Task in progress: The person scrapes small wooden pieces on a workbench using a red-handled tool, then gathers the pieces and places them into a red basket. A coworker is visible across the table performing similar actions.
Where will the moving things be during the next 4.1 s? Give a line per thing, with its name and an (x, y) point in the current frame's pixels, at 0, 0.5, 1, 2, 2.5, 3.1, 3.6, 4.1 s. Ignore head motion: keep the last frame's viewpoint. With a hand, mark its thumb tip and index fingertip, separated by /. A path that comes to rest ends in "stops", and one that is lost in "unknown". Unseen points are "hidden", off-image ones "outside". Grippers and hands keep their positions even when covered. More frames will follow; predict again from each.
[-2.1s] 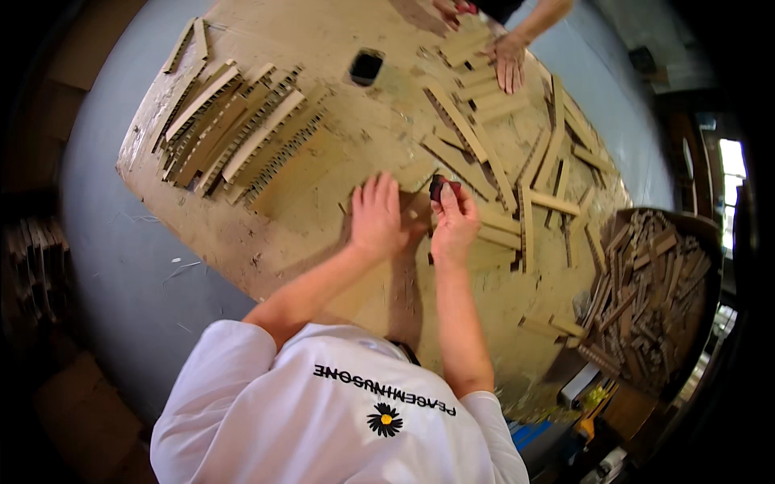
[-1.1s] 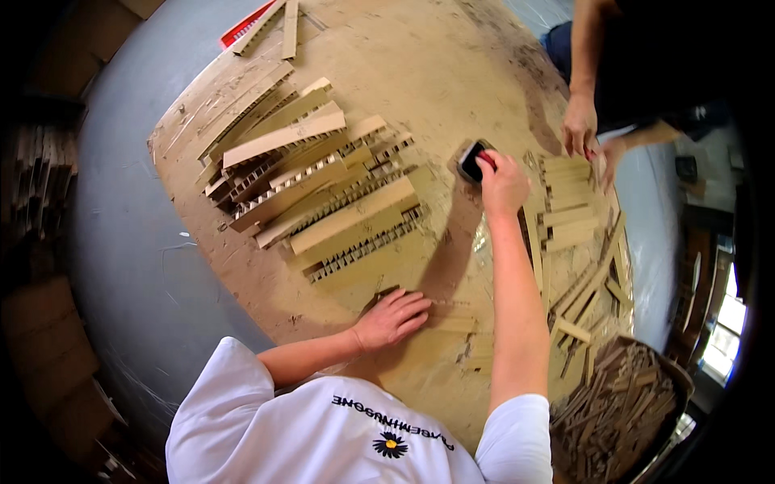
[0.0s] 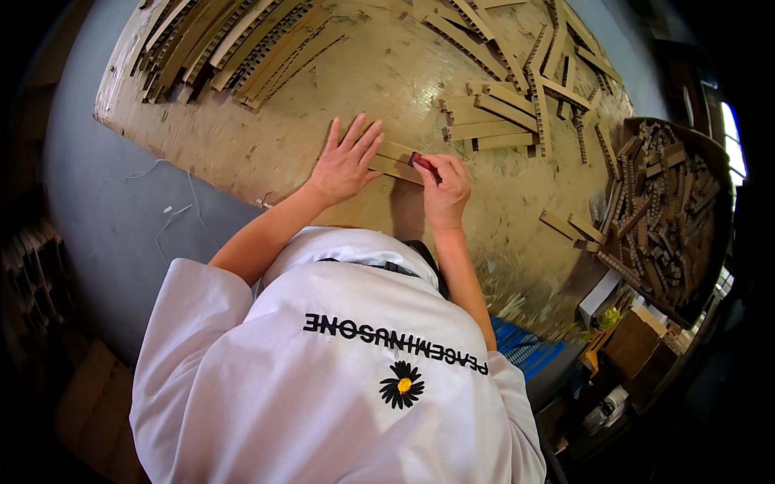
red-handled stamp tool: (423, 163) (412, 155) (412, 156) (408, 173) (406, 173) (404, 172) (467, 174) (474, 219)
cardboard strip: (391, 150) (390, 149) (392, 150) (391, 147) (392, 149) (399, 151) (349, 102) hidden
cardboard strip: (391, 168) (387, 165) (389, 166) (382, 162) (382, 163) (383, 163) (346, 113) hidden
left hand: (377, 176)/(378, 136) (379, 178)/(383, 139) (377, 177)/(383, 146) (361, 176)/(367, 166) (360, 176)/(367, 166) (369, 172)/(386, 134) (328, 123)/(329, 87) (451, 135)/(457, 95)
right hand: (419, 166)/(426, 160) (410, 158)/(414, 154) (410, 157)/(414, 154) (403, 174)/(409, 169) (402, 176)/(407, 171) (401, 175)/(405, 170) (463, 172)/(467, 171) (474, 217)/(473, 215)

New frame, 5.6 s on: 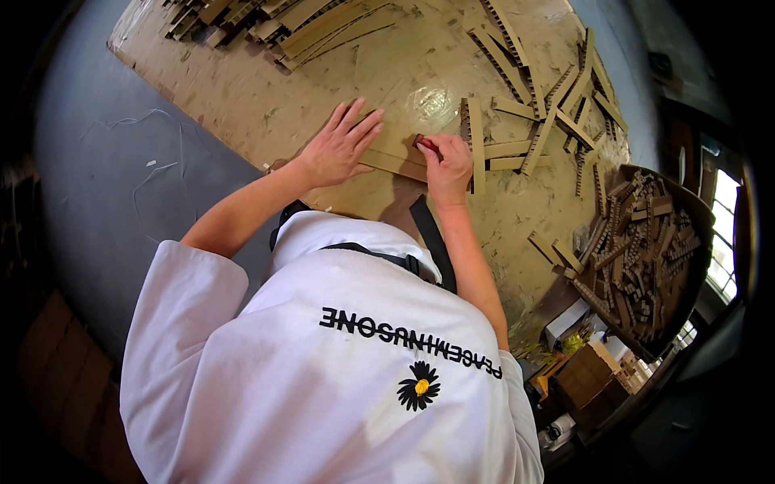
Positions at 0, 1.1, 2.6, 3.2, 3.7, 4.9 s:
red-handled stamp tool: (425, 143) (422, 146) (414, 160) (424, 154) (413, 172) (410, 174)
left hand: (368, 171)/(378, 125) (368, 173)/(381, 126) (371, 172)/(385, 131) (366, 157)/(367, 118) (365, 157)/(362, 111) (370, 175)/(399, 130)
right hand: (421, 146)/(427, 142) (418, 148)/(422, 143) (409, 161)/(413, 155) (418, 155)/(423, 151) (409, 175)/(414, 168) (407, 176)/(410, 171)

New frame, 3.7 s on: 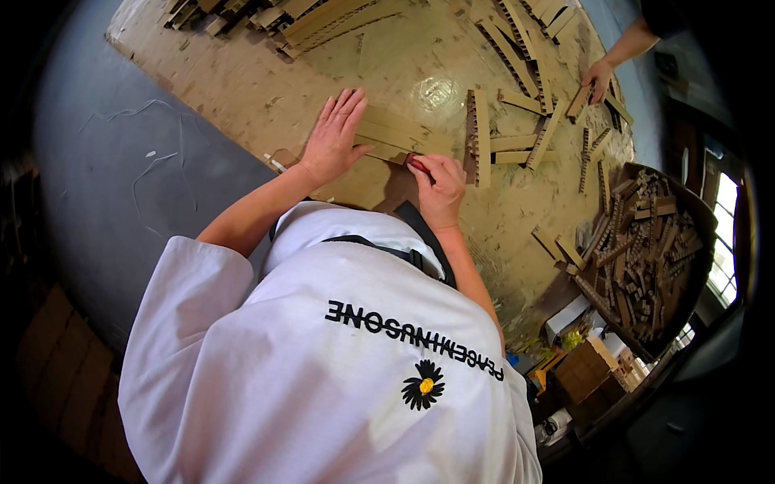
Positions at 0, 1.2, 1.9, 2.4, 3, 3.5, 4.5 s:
red-handled stamp tool: (417, 163) (414, 166) (478, 209) (463, 188) (444, 183) (439, 181) (465, 136)
cardboard strip: (482, 138) (482, 138) (483, 156) (433, 167) (425, 158) stops
cardboard strip: (513, 143) (513, 143) (513, 143) (513, 143) (513, 143) (513, 143) (436, 116)
left hand: (368, 148)/(365, 101) (373, 165)/(404, 120) (451, 115)/(483, 116) (403, 154)/(425, 141) (404, 157)/(421, 145) (349, 57)/(349, 34) (391, 109)/(411, 97)
right hand: (413, 167)/(418, 159) (410, 167)/(414, 162) (477, 207)/(480, 205) (461, 188)/(467, 185) (439, 181)/(446, 178) (434, 181)/(442, 179) (459, 137)/(465, 134)

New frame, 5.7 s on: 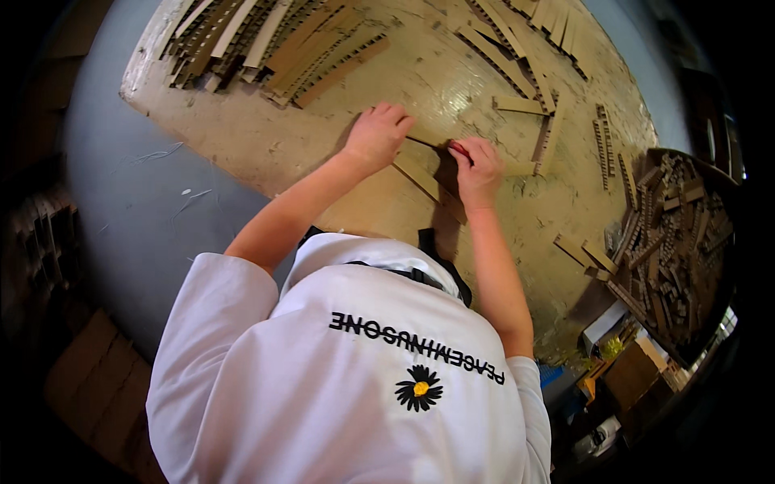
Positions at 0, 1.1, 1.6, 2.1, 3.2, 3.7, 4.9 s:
red-handled stamp tool: (458, 149) (432, 248) (492, 292) (511, 277) (498, 222) (496, 219) (478, 228)
cardboard strip: (426, 136) (398, 118) (370, 87) stops
cardboard strip: (550, 136) (550, 136) (548, 114) (536, 163) (475, 209) (472, 209) (465, 204)
cardboard strip: (518, 168) (518, 168) (542, 158) (532, 182) (469, 222) (468, 221) (457, 214)
left hand: (395, 140)/(410, 122) (358, 131)/(362, 97) (541, 148)/(529, 122) (496, 183)/(511, 163) (443, 223)/(465, 197) (445, 225)/(453, 215) (442, 221)/(453, 216)
right hand: (453, 149)/(457, 145) (442, 249)/(439, 240) (497, 295)/(498, 288) (514, 277)/(514, 270) (496, 224)/(500, 220) (495, 221)/(499, 218) (476, 229)/(480, 226)

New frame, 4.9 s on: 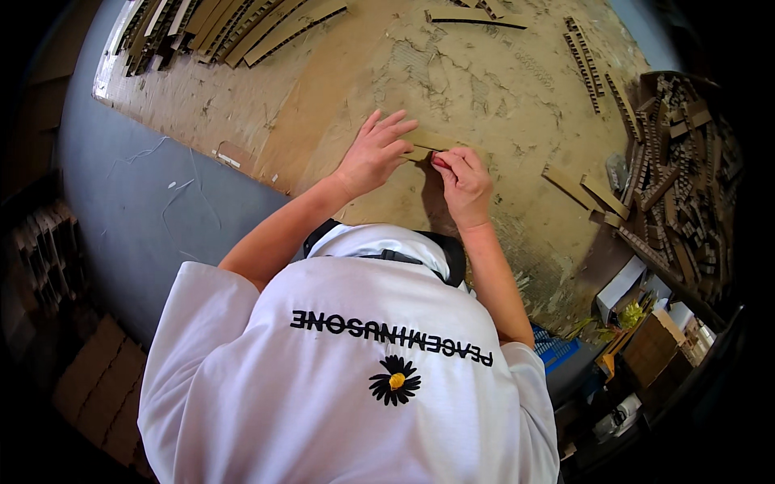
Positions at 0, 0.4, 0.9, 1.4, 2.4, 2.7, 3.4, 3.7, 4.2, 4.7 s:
red-handled stamp tool: (440, 161) (441, 164) (478, 158) (479, 172) (508, 150) (494, 130) (490, 129) (488, 129) (525, 137) (481, 141)
cardboard strip: (424, 139) (428, 143) (270, 11) (276, 28) stops
cardboard strip: (418, 152) (422, 157) (299, 30) (293, 32) stops
cardboard strip: (475, 18) (475, 18) (475, 18) (475, 18) (479, 117) (472, 117) (468, 111) (466, 113) (474, 120) (465, 112)
left hand: (399, 161)/(408, 151) (403, 162)/(411, 153) (297, 55)/(289, 34) (402, 30)/(413, 15) (439, 128)/(455, 91) (442, 135)/(455, 95) (442, 137)/(446, 123) stops
right hand: (437, 163)/(441, 157) (438, 164)/(441, 159) (472, 158)/(481, 153) (474, 172)/(483, 165) (503, 150)/(509, 146) (492, 131)/(497, 126) (482, 127)/(488, 125) (482, 128)/(487, 126) (511, 134)/(517, 130) (476, 142)/(483, 135)

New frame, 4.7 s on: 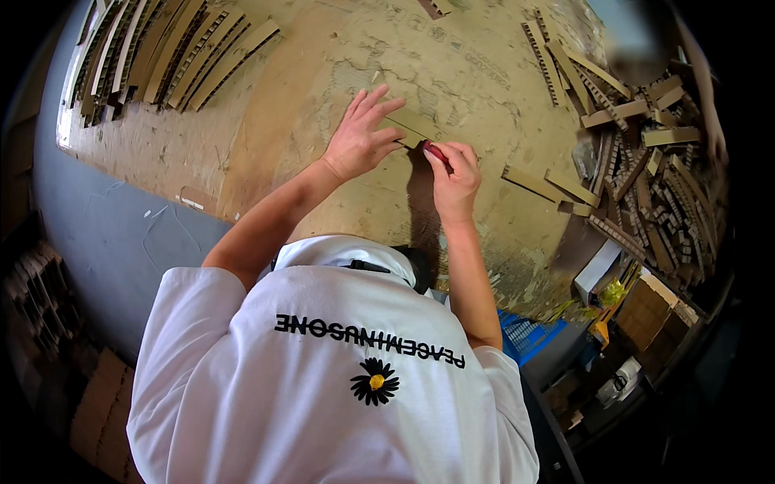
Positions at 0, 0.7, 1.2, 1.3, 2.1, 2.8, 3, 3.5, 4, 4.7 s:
red-handled stamp tool: (435, 152) (430, 150) (429, 149) (435, 154) (471, 211) (471, 273) (471, 258) (474, 232) (466, 222) (397, 140)
cardboard strip: (413, 129) (408, 128) (409, 129) (407, 123) (267, 53) (232, 65) stops
cardboard strip: hidden hidden hidden hidden (554, 131) (530, 144) (502, 142) (426, 115) (343, 113) (348, 107)
cardboard strip: hidden hidden hidden hidden (557, 158) (546, 179) (513, 177) (445, 157) (386, 138) (370, 138)
cardboard strip: hidden hidden hidden hidden (491, 192) (491, 192) (439, 187) (423, 190) (423, 190) hidden
left hand: (395, 148)/(399, 137) (391, 147)/(403, 117) (383, 137)/(403, 110) (361, 127)/(376, 99) (257, 95)/(255, 50) (529, 192)/(551, 157) (496, 176)/(520, 145) (416, 153)/(457, 133) (374, 156)/(378, 113) (357, 150)/(353, 147)
right hand: (430, 153)/(436, 146) (424, 151)/(430, 146) (427, 151)/(434, 144) (431, 153)/(439, 146) (467, 210)/(470, 209) (473, 270)/(472, 268) (473, 257)/(472, 256) (472, 232)/(475, 229) (463, 221)/(465, 215) (396, 143)/(400, 137)

